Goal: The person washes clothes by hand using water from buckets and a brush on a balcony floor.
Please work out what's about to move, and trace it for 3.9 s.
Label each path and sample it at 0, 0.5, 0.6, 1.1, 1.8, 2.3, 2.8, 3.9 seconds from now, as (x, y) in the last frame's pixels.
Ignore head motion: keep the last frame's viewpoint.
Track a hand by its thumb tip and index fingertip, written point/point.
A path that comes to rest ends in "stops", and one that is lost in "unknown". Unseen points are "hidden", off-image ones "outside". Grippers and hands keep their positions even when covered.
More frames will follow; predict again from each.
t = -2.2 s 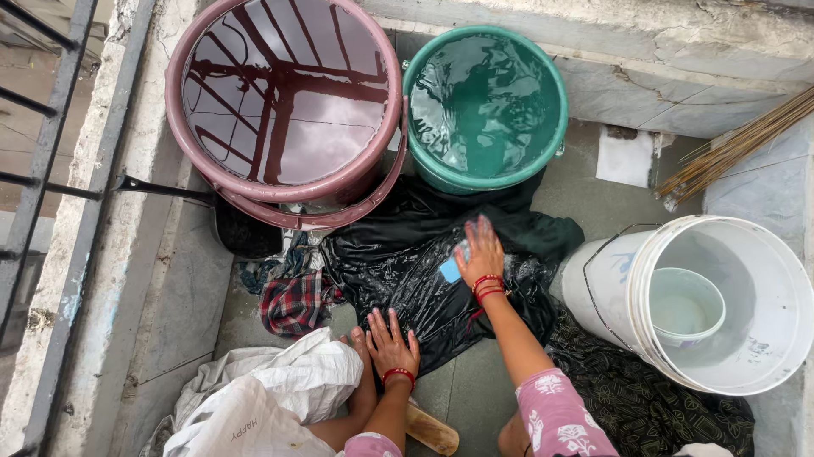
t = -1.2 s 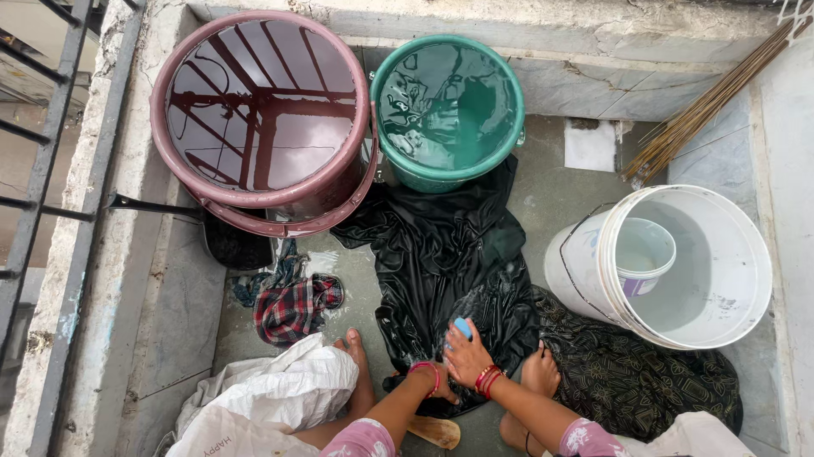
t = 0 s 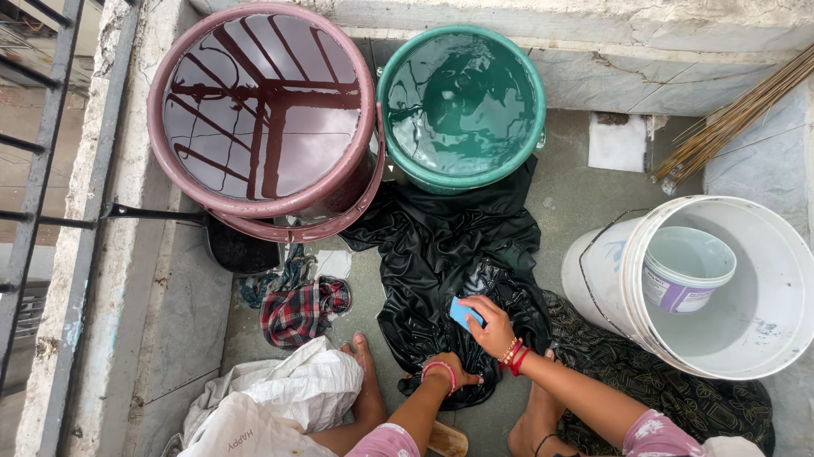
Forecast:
black garment: (452, 279) (447, 285) (447, 289) (446, 298) (450, 281) (444, 283) (439, 276) (445, 276)
blue soap bar: (466, 314) (464, 321) (464, 321) (464, 321) (441, 286) (450, 264) (458, 260) (434, 282)
right hand: (471, 313)/(462, 301) (716, 205)/(699, 213) (677, 223)/(662, 227) (697, 244)/(673, 244) (436, 297)/(432, 271) (424, 303)/(409, 286) (444, 245)/(445, 223) (439, 286)/(429, 270)

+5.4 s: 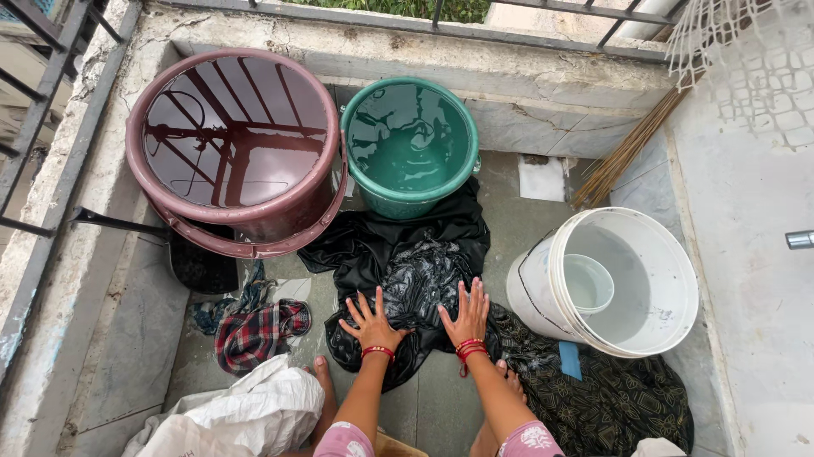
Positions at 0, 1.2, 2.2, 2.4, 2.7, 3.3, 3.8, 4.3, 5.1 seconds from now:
black garment: (407, 279) (414, 347) (422, 392) outside outside outside outside outside outside
left hand: (413, 329)/(378, 286) (426, 356)/(420, 325) (418, 366)/(413, 345) (427, 378)/(414, 351) (412, 396)/(402, 355) (411, 377)/(403, 351) (442, 377)/(434, 363) (450, 342)/(443, 348) (511, 340)/(510, 314)
right hand: (439, 303)/(463, 276) (404, 344)/(419, 333) (424, 340)/(434, 340) (419, 345)/(427, 334) (424, 390)/(449, 371) (434, 379)/(442, 378) (392, 405)/(402, 394) (417, 396)/(413, 423) (383, 436)/(383, 430)

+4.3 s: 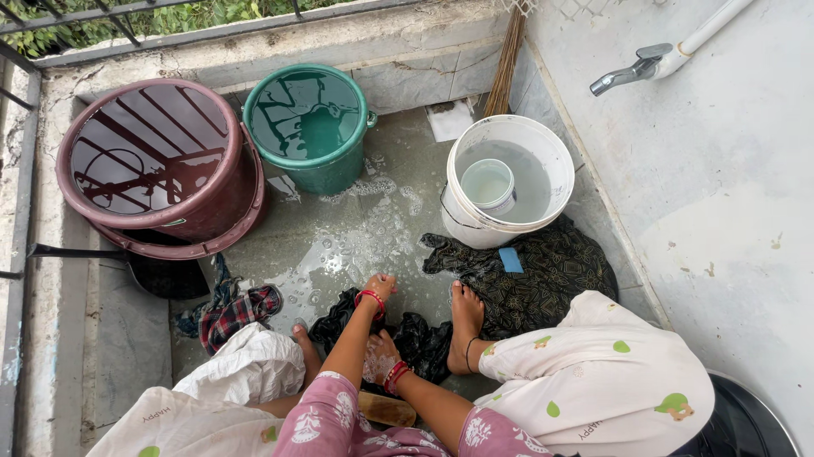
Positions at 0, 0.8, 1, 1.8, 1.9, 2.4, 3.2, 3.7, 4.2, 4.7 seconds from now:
black garment: (382, 338) (363, 322) (364, 320) (380, 347) stops
left hand: (400, 273)/(398, 282) (456, 260)/(451, 240) (447, 253)/(442, 232) (346, 193)/(343, 157) (343, 198)/(343, 159) (317, 201)/(302, 175) (412, 241)/(414, 238) (387, 239)/(389, 232) (400, 243)/(406, 236) (413, 238)/(414, 234)
right hand: (378, 320)/(378, 340) (353, 354)/(355, 353) (354, 349)/(355, 346) (397, 256)/(411, 236) (385, 262)/(410, 233) (433, 231)/(427, 230) (453, 229)/(450, 218) (409, 250)/(406, 246) (413, 249)/(409, 246) (416, 247)/(415, 244)

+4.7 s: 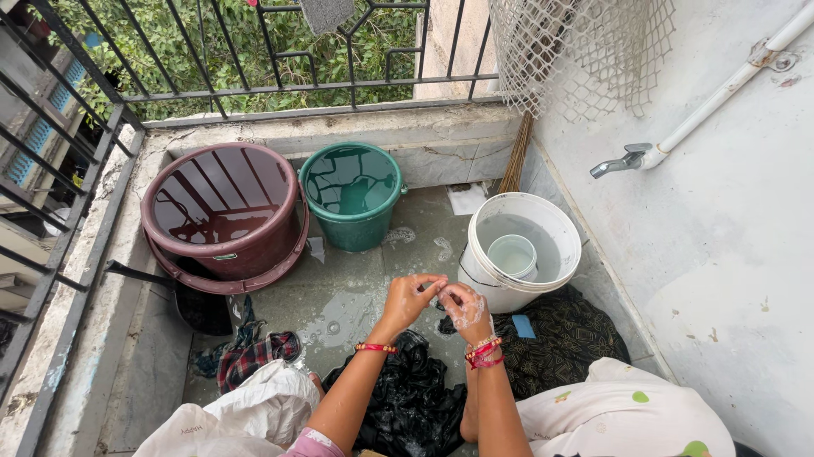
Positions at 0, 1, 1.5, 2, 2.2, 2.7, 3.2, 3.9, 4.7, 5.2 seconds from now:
left hand: (442, 285)/(442, 282) (430, 281)/(448, 280) (428, 276)/(446, 275) (451, 292)/(457, 274) (455, 296)/(455, 280) (445, 289)/(444, 276) (368, 266)/(369, 264) (67, 345)/(60, 347) (94, 355)/(33, 351) (114, 357)/(45, 349)
right hand: (444, 294)/(443, 291) (450, 289)/(452, 287) (453, 292)/(454, 287) (455, 283)/(462, 279) (459, 283)/(464, 281) (449, 286)/(452, 282) (438, 295)/(440, 276) (425, 294)/(426, 283) stops

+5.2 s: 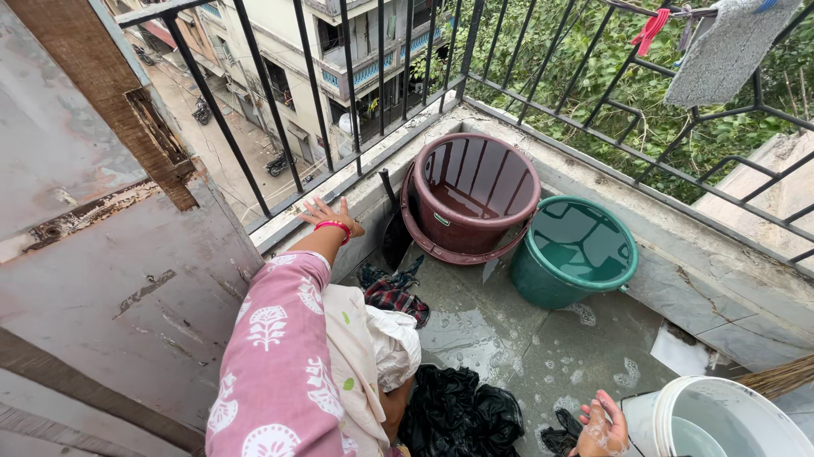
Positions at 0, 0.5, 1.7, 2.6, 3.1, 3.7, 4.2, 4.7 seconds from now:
black garment: (460, 413) (460, 413) (460, 413) (460, 413) (470, 435) (505, 385) (519, 362) (519, 344)
small plastic tub: (700, 441) (700, 441) (700, 441) (700, 441) outside (711, 454) (729, 441) (729, 441)
left hand: (362, 231)/(341, 197) (353, 225)/(325, 188) (388, 244)/(375, 203) (453, 368)/(472, 358) outside/(496, 424) (524, 380)/(524, 350) (538, 367)/(543, 349) (504, 310)/(494, 301)
right hand: (598, 393)/(605, 385) (599, 397)/(607, 389) (599, 397)/(606, 389) (712, 439)/(701, 449) outside (707, 410)/(695, 409) (567, 373)/(561, 370) (561, 368)/(577, 362)

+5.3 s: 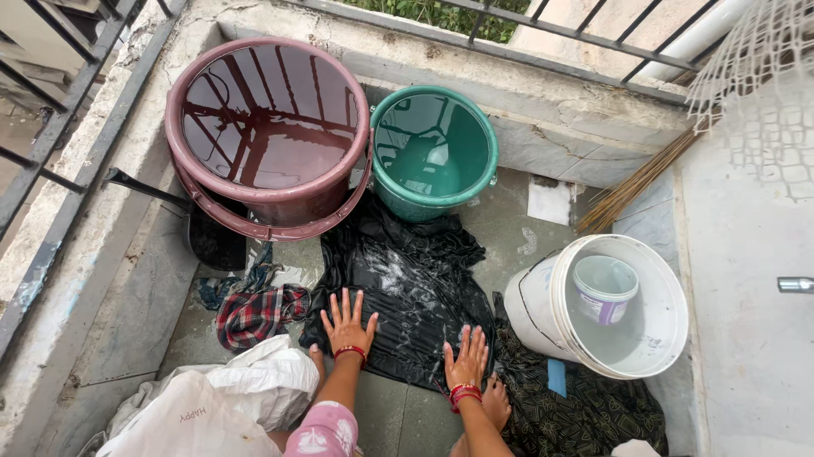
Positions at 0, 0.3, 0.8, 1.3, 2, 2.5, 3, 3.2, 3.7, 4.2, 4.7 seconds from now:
black garment: (401, 298) (411, 323) (408, 340) (401, 320) (405, 327) (397, 315) (406, 281) (412, 281) (409, 282) (414, 284) (436, 276)
wooden scrub brush: hidden hidden (386, 446) (452, 340) (453, 362) (453, 362) (464, 321) (487, 252) (438, 283) (385, 301) (378, 260)
left hand: (375, 312)/(358, 287) (400, 342)/(373, 307) (402, 368)/(385, 324) (384, 327)/(356, 297) (409, 366)/(376, 323) (442, 405)/(438, 371) (438, 438)/(453, 403) (439, 436)/(455, 401) (441, 428)/(453, 388) (429, 442)/(440, 412) (423, 382)/(425, 346)
right hand: (447, 335)/(473, 314) (435, 367)/(447, 363) (404, 419)/(419, 407) (437, 355)/(455, 325) (609, 331)/(610, 345) (452, 329)/(450, 321) (437, 324)/(439, 305) (452, 267)/(457, 252) (411, 291)/(406, 279) (358, 311)/(350, 299) (350, 259)/(355, 249)

